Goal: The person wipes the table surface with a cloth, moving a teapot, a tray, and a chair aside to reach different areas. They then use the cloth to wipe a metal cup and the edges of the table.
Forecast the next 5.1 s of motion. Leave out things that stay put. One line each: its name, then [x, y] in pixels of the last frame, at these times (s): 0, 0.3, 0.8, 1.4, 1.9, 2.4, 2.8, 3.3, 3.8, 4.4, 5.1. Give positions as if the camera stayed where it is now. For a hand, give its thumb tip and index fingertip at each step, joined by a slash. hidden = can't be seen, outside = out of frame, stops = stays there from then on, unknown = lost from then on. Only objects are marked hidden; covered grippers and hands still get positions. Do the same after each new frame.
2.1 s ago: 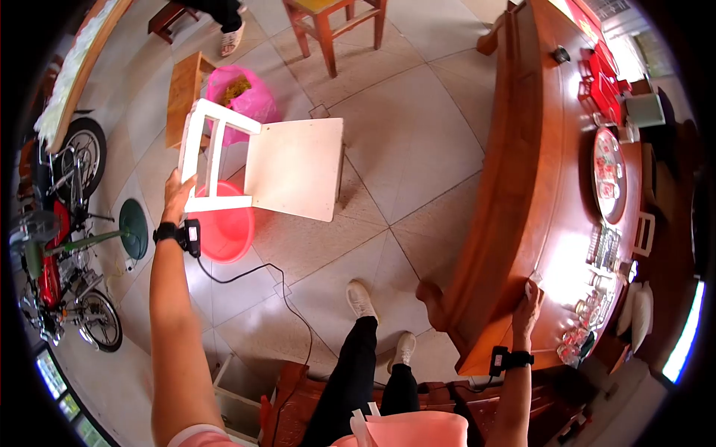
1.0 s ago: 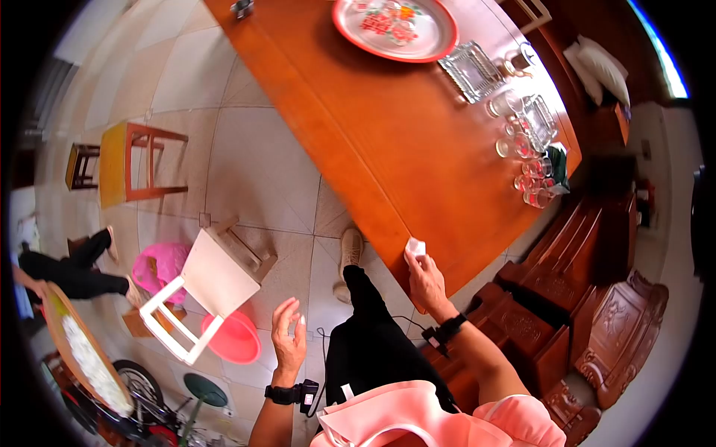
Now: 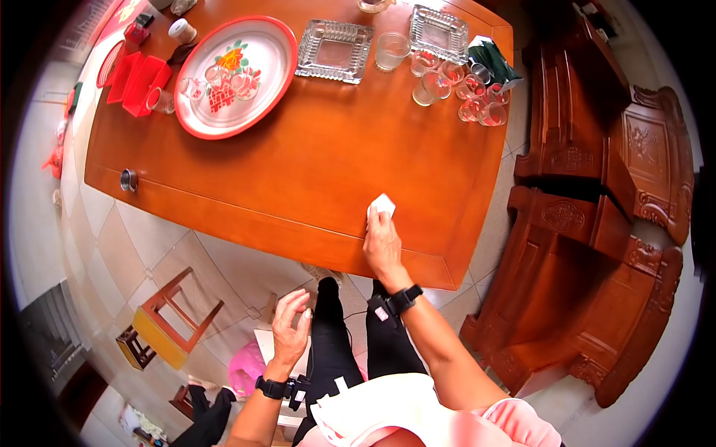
white tissue cloth: [381, 207] [419, 158] [460, 160] [481, 150] [448, 249] [466, 241] [324, 186] [317, 170] [239, 194] [214, 193] [168, 183]
left hand: [307, 313]/[307, 296] [300, 316]/[301, 301] [314, 307]/[316, 293] [324, 302]/[328, 289] [323, 310]/[329, 297] [298, 323]/[301, 310] [265, 333]/[264, 320] [253, 309]/[252, 295] [242, 236]/[232, 214] [212, 203]/[212, 189] [178, 207]/[174, 190]
right hand: [372, 228]/[373, 205] [406, 176]/[410, 157] [450, 172]/[453, 154] [469, 165]/[475, 143] [441, 270]/[443, 248] [454, 248]/[466, 232] [320, 208]/[314, 184] [321, 190]/[316, 172] [248, 218]/[241, 198] [278, 216]/[264, 202] [158, 196]/[155, 188]

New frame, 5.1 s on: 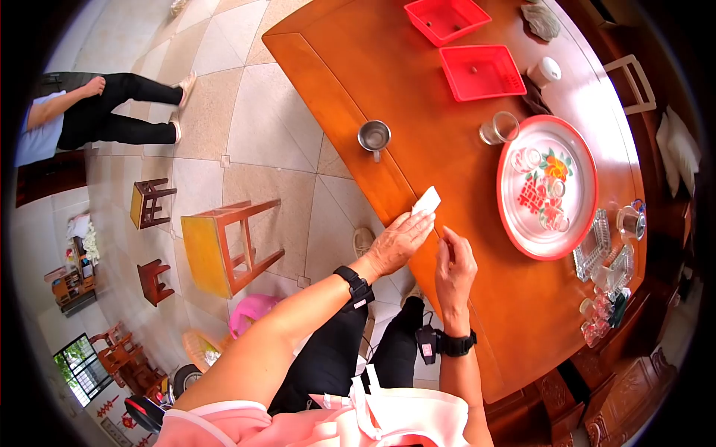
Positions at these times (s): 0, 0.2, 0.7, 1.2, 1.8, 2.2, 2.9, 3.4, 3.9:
white tissue cloth: [426, 203] [393, 179] [374, 174] [357, 128] [461, 157] [397, 81] [413, 156] [313, 60] [400, 133]
small metal cup with handle: [374, 136] [374, 136] [373, 134] [414, 148] [476, 210] [479, 212] stops
left hand: [419, 240]/[430, 222] [385, 216]/[399, 197] [368, 212]/[379, 198] [350, 165]/[364, 145] [437, 181]/[457, 172] [391, 105]/[400, 88] [385, 175]/[406, 156] [301, 83]/[309, 63] [378, 158]/[398, 147]
right hand: [443, 244]/[444, 230] [406, 197]/[413, 186] [372, 156]/[385, 156] [417, 170]/[422, 172] [471, 231]/[470, 234] [474, 234]/[474, 235] [471, 252]/[485, 244] [397, 235]/[400, 230] [350, 205]/[353, 200]

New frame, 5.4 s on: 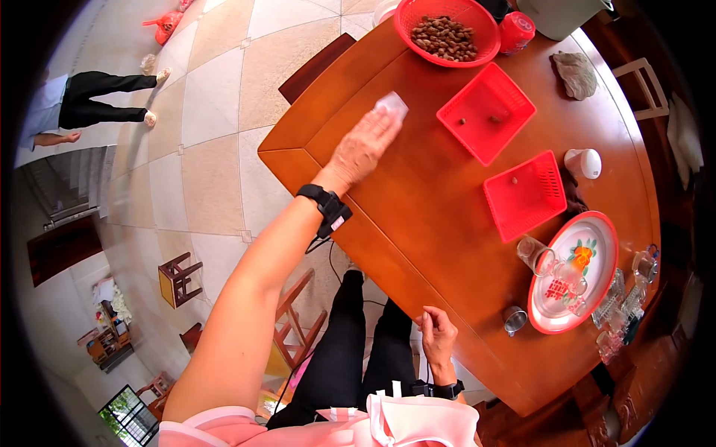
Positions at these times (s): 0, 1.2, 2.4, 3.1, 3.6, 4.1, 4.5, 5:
white tissue cloth: [392, 108] [307, 108] [393, 140] [345, 44] [386, 183] [306, 138] [404, 140] [456, 233]
left hand: [376, 138]/[398, 119] [300, 137]/[312, 113] [373, 170]/[391, 155] [342, 64]/[354, 46] [364, 213]/[382, 197] [297, 170]/[311, 146] [394, 172]/[410, 151] [428, 255]/[454, 246]
right hand: [424, 314]/[424, 309] [352, 271]/[352, 264] [369, 290]/[369, 284] [377, 291]/[377, 284] [355, 290]/[356, 283] [347, 296]/[348, 289] [367, 315]/[368, 309] [399, 336]/[400, 329]

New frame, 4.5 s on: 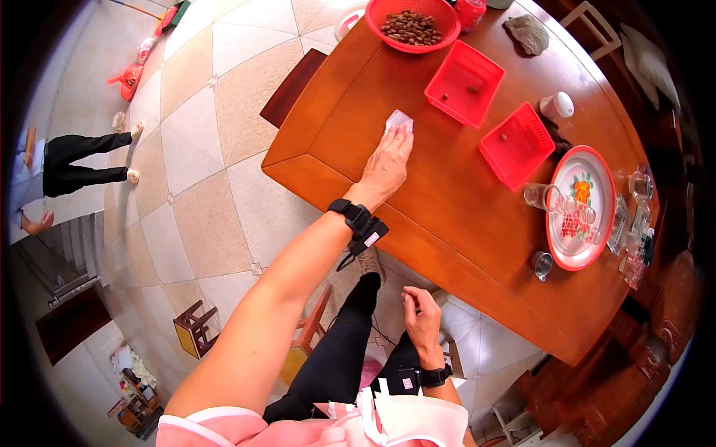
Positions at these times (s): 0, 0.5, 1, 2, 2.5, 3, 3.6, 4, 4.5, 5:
white tissue cloth: [399, 124] [467, 195] [462, 242] [537, 313] [526, 302] [562, 339] [537, 316] [564, 335] [589, 346] [594, 349]
left hand: [398, 155]/[407, 132] [449, 222]/[469, 207] [440, 262]/[448, 241] [444, 321]/[460, 310] [467, 347]/[484, 339] [497, 364]/[513, 357] [520, 378]/[532, 373] [525, 382]/[533, 379] [544, 391]/[551, 388] [557, 389]/[564, 384]
right hand: [407, 296]/[407, 290] [442, 309]/[442, 302] [453, 266]/[459, 253] [523, 322]/[538, 313] [512, 314]/[525, 302] [554, 347]/[562, 342] [527, 327]/[536, 318] [554, 341]/[563, 336] [581, 351]/[588, 348] [588, 353]/[593, 349]

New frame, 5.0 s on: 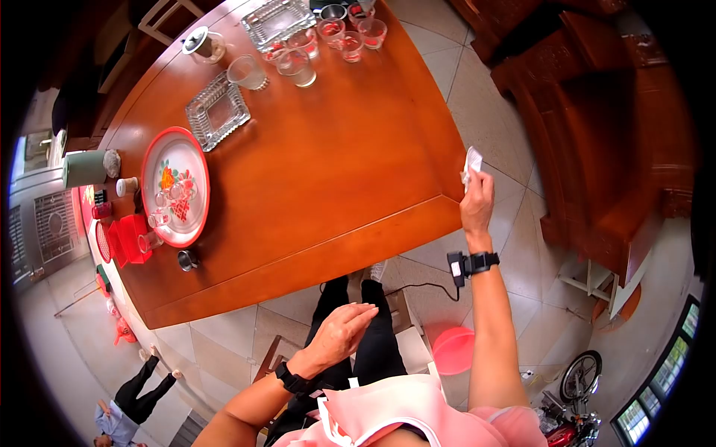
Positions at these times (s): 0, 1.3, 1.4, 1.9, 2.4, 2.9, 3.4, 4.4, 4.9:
white tissue cloth: [472, 165] [240, 193] [247, 158] [277, 154] [439, 111] [407, 68] [304, 163] [229, 275] [234, 262]
left hand: [364, 326]/[375, 310] [246, 310]/[243, 294] [245, 309]/[242, 292] [274, 302]/[271, 286] [344, 291]/[347, 268] [378, 277]/[379, 254] [321, 321]/[316, 305] [263, 358]/[256, 348] [284, 354]/[277, 343]
right hand: [468, 183]/[468, 169] [250, 211]/[238, 204] [251, 173]/[243, 165] [279, 175]/[273, 161] [439, 131]/[431, 111] [410, 85]/[400, 69] [314, 180]/[303, 176] [242, 286]/[235, 284] [248, 274]/[241, 272]

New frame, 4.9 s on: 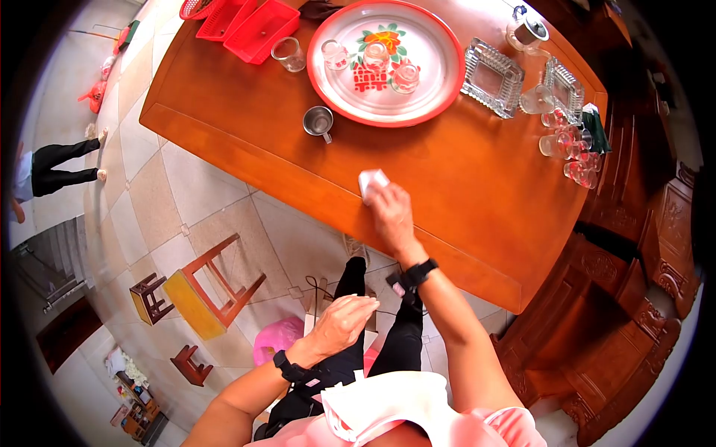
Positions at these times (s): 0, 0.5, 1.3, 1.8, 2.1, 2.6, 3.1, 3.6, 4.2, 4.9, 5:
white tissue cloth: [373, 182] [448, 152] [366, 210] [487, 261] [529, 284] [560, 286] [535, 270] [545, 248] [564, 230] [537, 278] [539, 272]
left hand: [366, 315]/[376, 303] [356, 312]/[367, 298] [358, 306]/[370, 295] [428, 332]/[445, 323] unknown
right hand: [374, 206]/[370, 198] [438, 163]/[438, 159] [364, 229]/[363, 222] [479, 271]/[482, 267] [521, 290]/[527, 286] [558, 288]/[561, 284] [523, 286]/[526, 285] [535, 269]/[542, 268] [558, 252]/[565, 250] [535, 284]/[545, 276] [537, 282]/[544, 274]

